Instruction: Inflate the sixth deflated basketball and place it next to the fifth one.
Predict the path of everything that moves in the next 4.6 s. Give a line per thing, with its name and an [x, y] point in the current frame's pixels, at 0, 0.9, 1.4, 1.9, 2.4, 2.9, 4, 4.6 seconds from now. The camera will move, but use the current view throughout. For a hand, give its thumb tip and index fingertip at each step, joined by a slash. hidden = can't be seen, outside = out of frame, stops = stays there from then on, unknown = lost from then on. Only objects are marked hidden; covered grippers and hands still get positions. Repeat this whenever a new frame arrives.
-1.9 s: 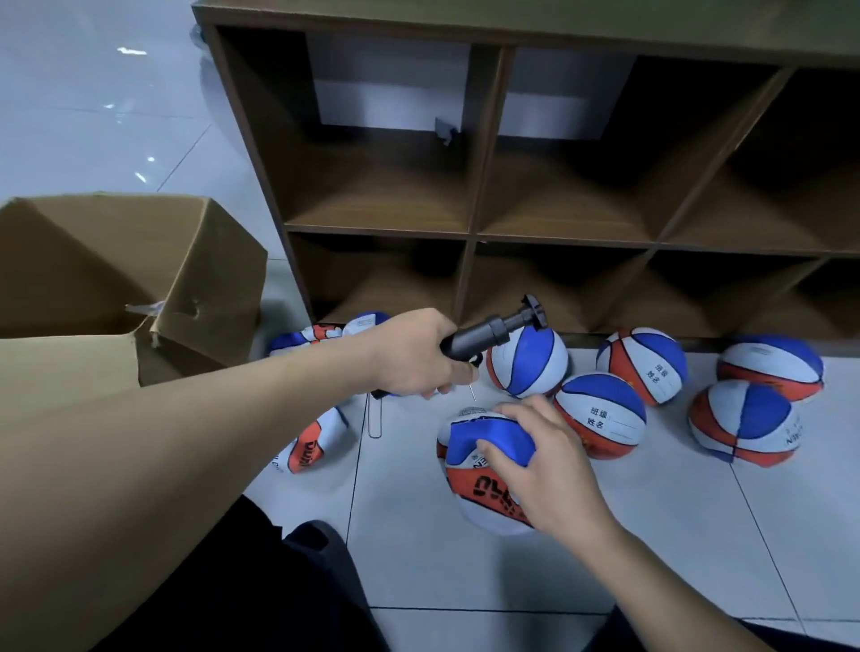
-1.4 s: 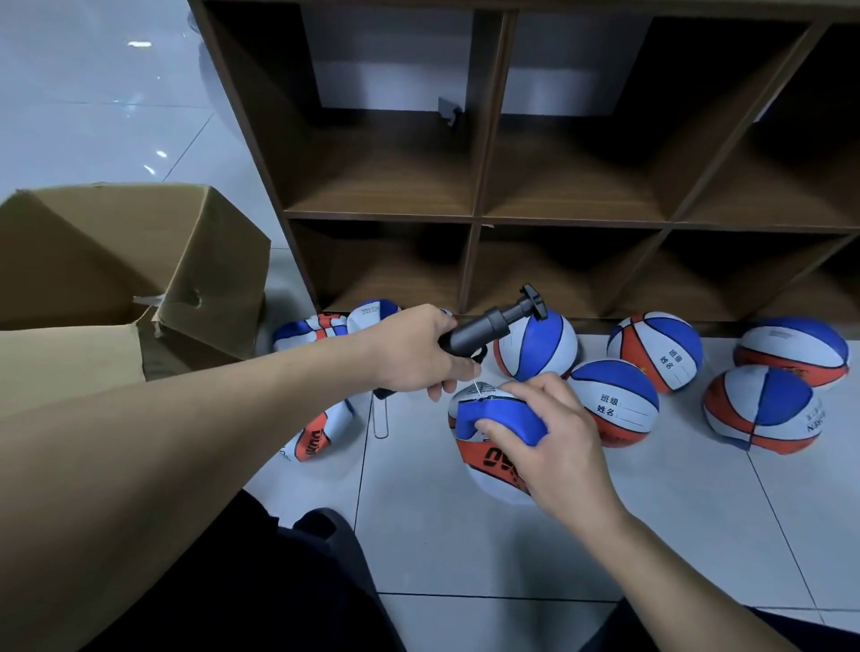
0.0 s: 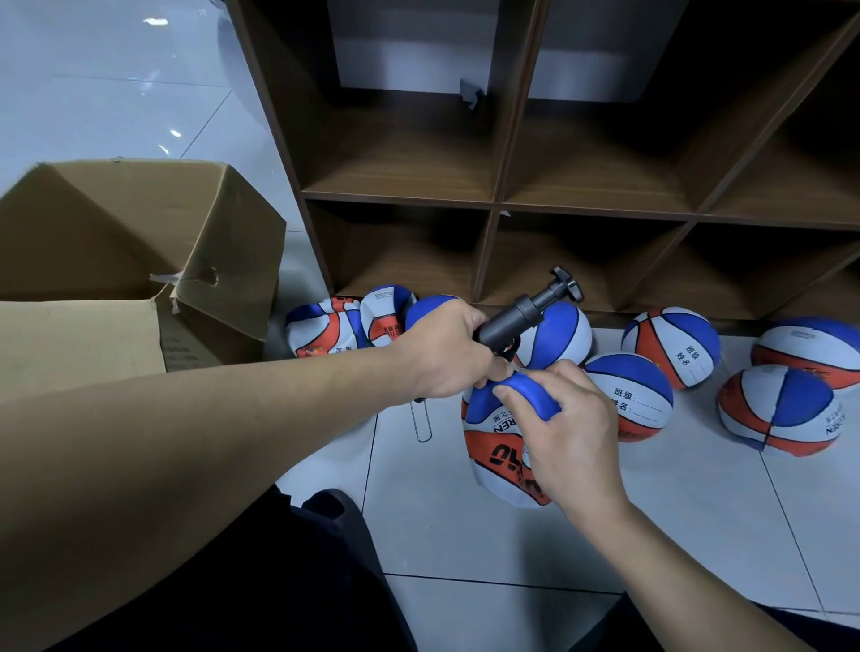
black hand air pump: [507, 324] [482, 366] [486, 373] [483, 398] [471, 404] [486, 419] [495, 401] [480, 389]
left hand: [503, 367]/[491, 361] [473, 390]/[455, 384] [459, 390]/[453, 390] [461, 406]/[453, 406] [449, 409]/[430, 410] [465, 416]/[450, 420] [466, 403]/[456, 409] [457, 392]/[443, 396]
right hand: [505, 392]/[511, 392] [515, 450]/[503, 428] [540, 392]/[539, 402] [520, 371]/[516, 406] [590, 397]/[587, 418] [529, 400]/[517, 421] [561, 388]/[546, 404] [568, 377]/[557, 395]

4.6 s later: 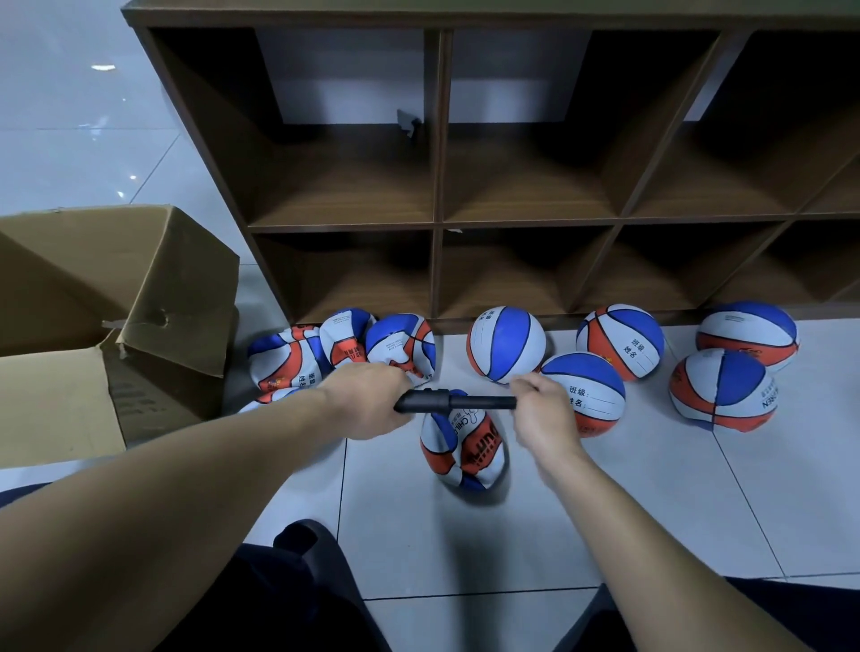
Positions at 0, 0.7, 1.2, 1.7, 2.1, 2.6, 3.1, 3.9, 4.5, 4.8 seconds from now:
black hand air pump: [433, 401] [446, 406] [450, 408] [432, 409] [447, 423] [431, 410] [422, 411] [444, 416] [439, 410] [446, 422]
left hand: [411, 407]/[398, 412] [421, 410]/[408, 416] [432, 416]/[418, 420] [411, 414]/[395, 420] [429, 430]/[411, 434] [414, 424]/[395, 424] [402, 419]/[383, 423] [430, 430]/[412, 430] [421, 419]/[401, 423] [433, 426]/[411, 430]
right hand: [514, 380]/[506, 398] [510, 386]/[511, 408] [492, 382]/[487, 407] [531, 395]/[537, 414] [501, 401]/[498, 422] [504, 383]/[501, 409] [523, 385]/[512, 408] [490, 390]/[481, 414] [538, 386]/[534, 411] [505, 396]/[493, 418]

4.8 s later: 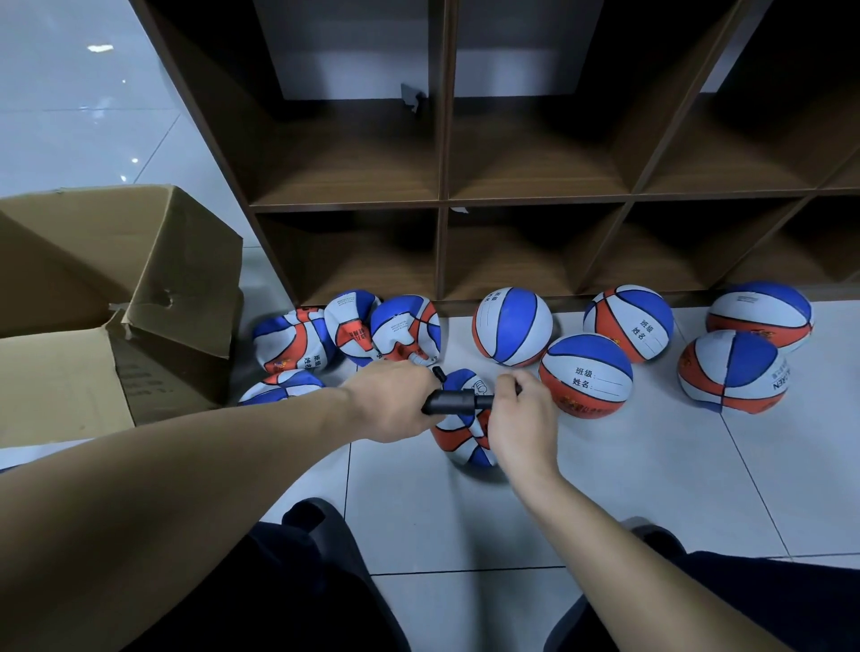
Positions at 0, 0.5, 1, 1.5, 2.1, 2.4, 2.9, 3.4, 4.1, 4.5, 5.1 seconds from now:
black hand air pump: [451, 402] [447, 394] [442, 396] [457, 408] [435, 390] [443, 404] [456, 411] [432, 401] [455, 408] [453, 408] [441, 400]
left hand: [439, 406]/[416, 410] [434, 402]/[415, 403] [423, 400]/[403, 405] [448, 418]/[426, 415] [415, 404]/[396, 402] [424, 412]/[404, 414] [449, 422]/[423, 419] [409, 413]/[395, 411] [440, 415]/[419, 416] [445, 419]/[423, 416] [423, 411]/[404, 408]
right hand: [511, 376]/[499, 398] [504, 373]/[495, 397] [537, 376]/[534, 398] [496, 385]/[487, 407] [549, 366]/[551, 389] [525, 380]/[518, 400] [494, 384]/[484, 408] [539, 388]/[545, 407] [506, 388]/[500, 407] [489, 383]/[485, 409] [535, 384]/[535, 403]

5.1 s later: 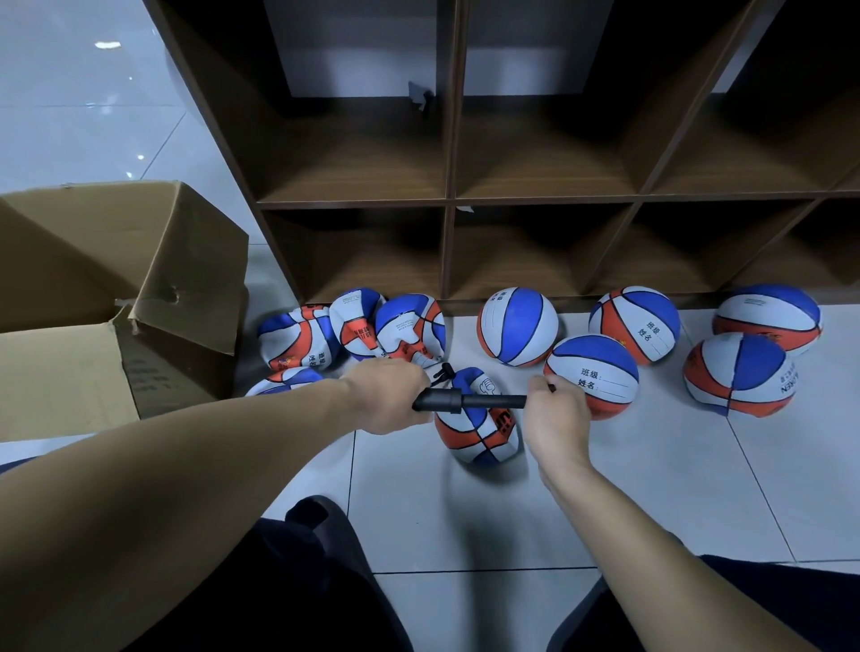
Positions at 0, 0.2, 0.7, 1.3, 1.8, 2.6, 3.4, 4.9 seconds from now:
black hand air pump: [446, 399] [453, 402] [462, 407] [440, 392] [460, 406] [447, 391] [463, 403] [464, 402]
left hand: [429, 410]/[410, 407] [442, 414]/[418, 410] [455, 420]/[431, 414] [419, 405]/[402, 402] [448, 413]/[428, 413] [425, 405]/[408, 402] [455, 416]/[436, 413] [457, 417]/[435, 411]
right hand: [542, 384]/[542, 404] [523, 381]/[510, 398] [496, 379]/[487, 401] [549, 370]/[551, 393] [506, 385]/[494, 406] [555, 367]/[558, 392] [500, 379]/[488, 397] [500, 381]/[491, 401]

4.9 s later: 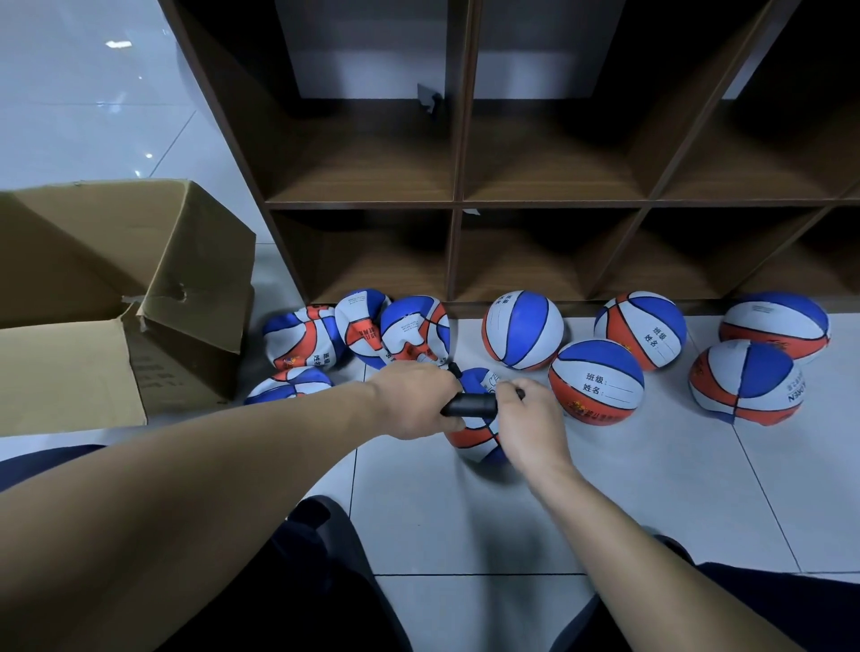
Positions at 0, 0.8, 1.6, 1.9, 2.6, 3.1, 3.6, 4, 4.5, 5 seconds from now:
black hand air pump: [469, 405] [469, 395] [454, 386] [462, 393] [468, 405] [452, 395] [470, 411] [468, 407] [453, 391] [471, 409]
left hand: [462, 419]/[440, 413] [457, 399]/[435, 403] [440, 395]/[419, 398] [446, 397]/[424, 403] [458, 413]/[435, 410] [436, 403]/[417, 402] [457, 417]/[434, 418] [457, 418]/[435, 416] [436, 398]/[416, 403] [452, 414]/[436, 418]
right hand: [506, 384]/[497, 404] [527, 374]/[514, 393] [559, 371]/[563, 392] [548, 377]/[542, 398] [504, 382]/[495, 404] [556, 385]/[550, 402] [509, 388]/[497, 406] [503, 386]/[495, 407] [557, 370]/[557, 392] [508, 383]/[500, 405]

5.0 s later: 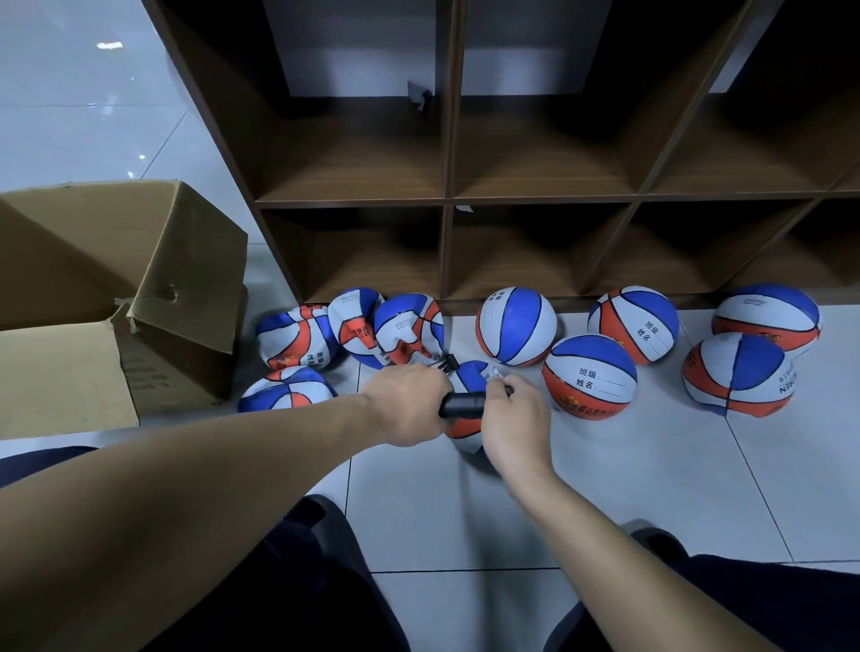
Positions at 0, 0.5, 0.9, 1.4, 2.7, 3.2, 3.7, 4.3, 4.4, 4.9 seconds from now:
black hand air pump: [462, 405] [454, 397] [446, 391] [467, 402] [459, 396] [464, 402] [447, 387] [462, 400] [463, 401] [450, 384]
left hand: [444, 410]/[428, 414] [442, 415]/[419, 411] [424, 406]/[405, 404] [445, 408]/[428, 410] [443, 400]/[424, 404] [450, 410]/[431, 412] [424, 395]/[408, 397] [444, 407]/[430, 410] [445, 409]/[431, 412] [429, 392]/[413, 395]
right hand: [499, 378]/[491, 401] [511, 374]/[505, 398] [555, 366]/[556, 386] [505, 378]/[493, 394] [521, 372]/[507, 387] [499, 376]/[487, 393] [557, 365]/[559, 386] [499, 374]/[488, 392] [500, 376]/[491, 396] [548, 366]/[553, 384]

